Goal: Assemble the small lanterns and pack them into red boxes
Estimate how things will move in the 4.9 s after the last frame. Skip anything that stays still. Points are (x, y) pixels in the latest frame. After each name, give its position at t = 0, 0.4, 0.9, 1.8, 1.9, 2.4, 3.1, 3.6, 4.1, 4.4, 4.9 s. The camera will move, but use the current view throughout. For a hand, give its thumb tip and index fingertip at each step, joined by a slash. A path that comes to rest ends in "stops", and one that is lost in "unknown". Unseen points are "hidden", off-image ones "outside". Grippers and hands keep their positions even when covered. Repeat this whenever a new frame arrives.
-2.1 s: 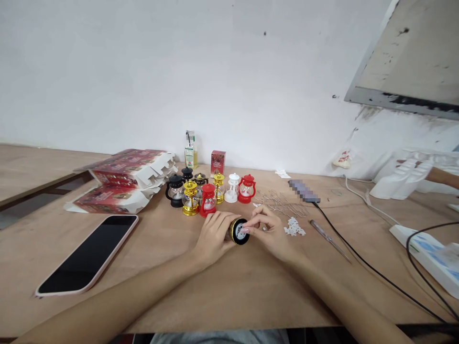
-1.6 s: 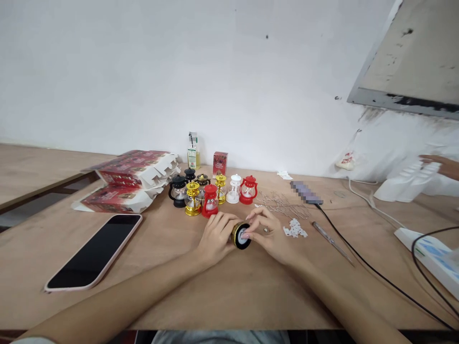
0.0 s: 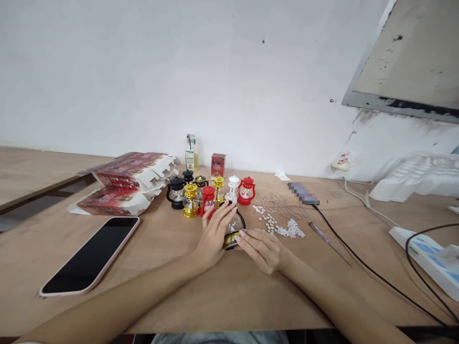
antique gold and black lantern: (232, 231) (233, 232) (236, 237) (236, 236) (236, 236) (237, 236) (223, 217) (230, 228) stops
small white plastic piece: hidden hidden hidden hidden hidden hidden (244, 222) (236, 232) stops
left hand: (230, 229)/(237, 210) (231, 228)/(238, 215) (234, 236)/(240, 219) (238, 243)/(239, 224) (238, 243)/(239, 225) (239, 243)/(239, 224) (221, 220)/(225, 208) (228, 228)/(234, 218) stops
right hand: (247, 249)/(233, 246) (247, 248)/(234, 245) (268, 208)/(265, 206) (270, 209)/(268, 209) (270, 209)/(269, 209) (270, 210)/(267, 211) (245, 224)/(245, 228) (237, 235)/(237, 239) (236, 232)/(238, 237) (235, 234)/(242, 236) (234, 235)/(244, 236)

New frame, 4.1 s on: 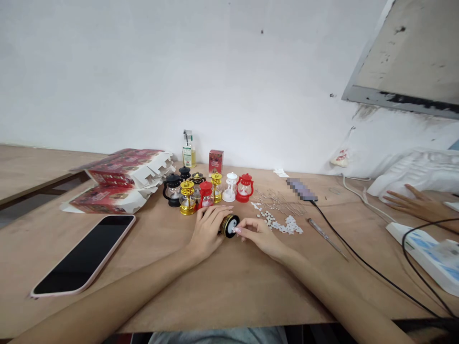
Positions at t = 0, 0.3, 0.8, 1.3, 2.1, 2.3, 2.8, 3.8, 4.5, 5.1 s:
antique gold and black lantern: (228, 226) (229, 225) (229, 227) (231, 228) (232, 231) (231, 230) (232, 231) (222, 217) (226, 223) (222, 217)
left hand: (224, 225)/(233, 215) (224, 225)/(232, 215) (224, 227)/(235, 216) (225, 228)/(235, 216) (223, 233)/(236, 220) (223, 232)/(236, 220) (222, 233)/(236, 220) (227, 213)/(221, 206) (230, 216)/(222, 206) (222, 206)/(223, 206)
right hand: (234, 229)/(236, 235) (233, 232)/(240, 233) (232, 232)/(242, 233) (235, 229)/(245, 231) (302, 205)/(305, 203) (304, 206)/(306, 204) (305, 203)/(304, 201) (237, 233)/(238, 216) (241, 238)/(246, 226) (245, 221)/(254, 201)

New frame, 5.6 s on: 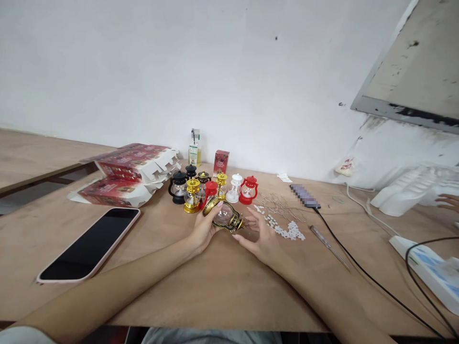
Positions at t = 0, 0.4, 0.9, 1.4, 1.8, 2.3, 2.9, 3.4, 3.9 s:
right hand: (236, 237)/(247, 208) (236, 235)/(246, 210) (236, 237)/(247, 209) (235, 236)/(240, 214) (236, 235)/(240, 218) (236, 235)/(239, 221) (235, 235)/(239, 223) (233, 236)/(240, 224) (242, 228)/(246, 218)

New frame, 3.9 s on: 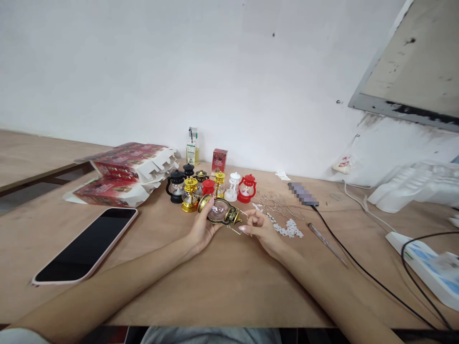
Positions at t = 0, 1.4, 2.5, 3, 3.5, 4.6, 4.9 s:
antique gold and black lantern: (219, 210) (253, 212) (258, 204) stops
thin wire lantern handle: (240, 224) (247, 214) hidden hidden hidden hidden hidden
red printed cardboard box: hidden hidden (121, 158) (121, 164) hidden (214, 226) (214, 229)
left hand: (215, 200)/(218, 201) (243, 236)/(235, 225) (127, 166)/(127, 158) (139, 171)/(133, 161) unknown
right hand: (240, 226)/(244, 216) (243, 229)/(236, 222) (240, 235)/(234, 234) (241, 231)/(237, 228) (240, 232)/(233, 224) (252, 232)/(241, 235) (246, 231)/(244, 240)

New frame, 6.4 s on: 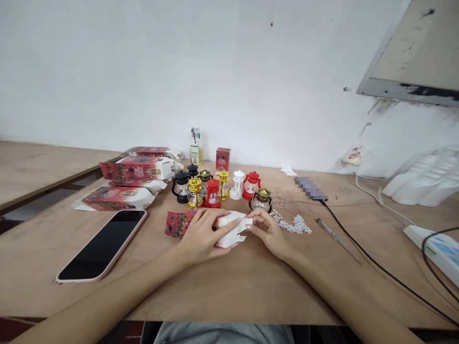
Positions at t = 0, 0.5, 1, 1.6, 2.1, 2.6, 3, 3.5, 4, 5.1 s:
red printed cardboard box: (212, 227) (212, 228) (210, 228) (209, 230) (209, 231) (210, 232) (210, 233) (220, 235) (235, 225) (233, 234)
left hand: (232, 239)/(240, 221) (233, 239)/(239, 226) (231, 237)/(237, 219) (229, 242)/(236, 230) (232, 244)/(237, 232) (233, 247)/(237, 237) (235, 251)/(239, 242) (240, 278)/(241, 275) (237, 256)/(242, 241) (237, 244)/(223, 219)
right hand: (247, 225)/(249, 221) (248, 225)/(248, 221) (251, 225)/(248, 223) (245, 239)/(242, 231) (239, 242)/(243, 225) (237, 243)/(239, 224) (235, 249)/(235, 228) (255, 250)/(228, 222) (237, 250)/(246, 207) (254, 211)/(271, 189)

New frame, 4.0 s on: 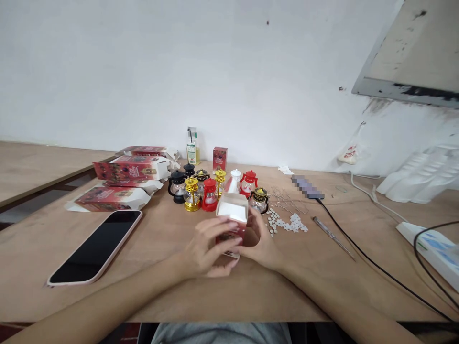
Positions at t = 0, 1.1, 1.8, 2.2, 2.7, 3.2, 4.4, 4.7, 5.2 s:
antique gold and black lantern: (259, 201) (257, 202) (281, 184) (235, 226) (247, 195) (242, 200) (242, 212) (243, 219) (246, 221)
thin wire lantern handle: hidden hidden hidden (249, 202) (251, 189) (243, 197) hidden hidden hidden
red printed cardboard box: (232, 225) (229, 234) (242, 233) (241, 234) (241, 236) stops
left hand: (234, 256)/(239, 241) (234, 243)/(219, 218) (236, 249)/(222, 217) unknown
right hand: (233, 249)/(243, 206) (251, 210)/(267, 188) (281, 188)/(286, 179) (264, 216)/(235, 194) (243, 200)/(250, 177) (242, 212)/(235, 181) (241, 221)/(237, 208) (245, 224)/(240, 221) (247, 228)/(241, 235)

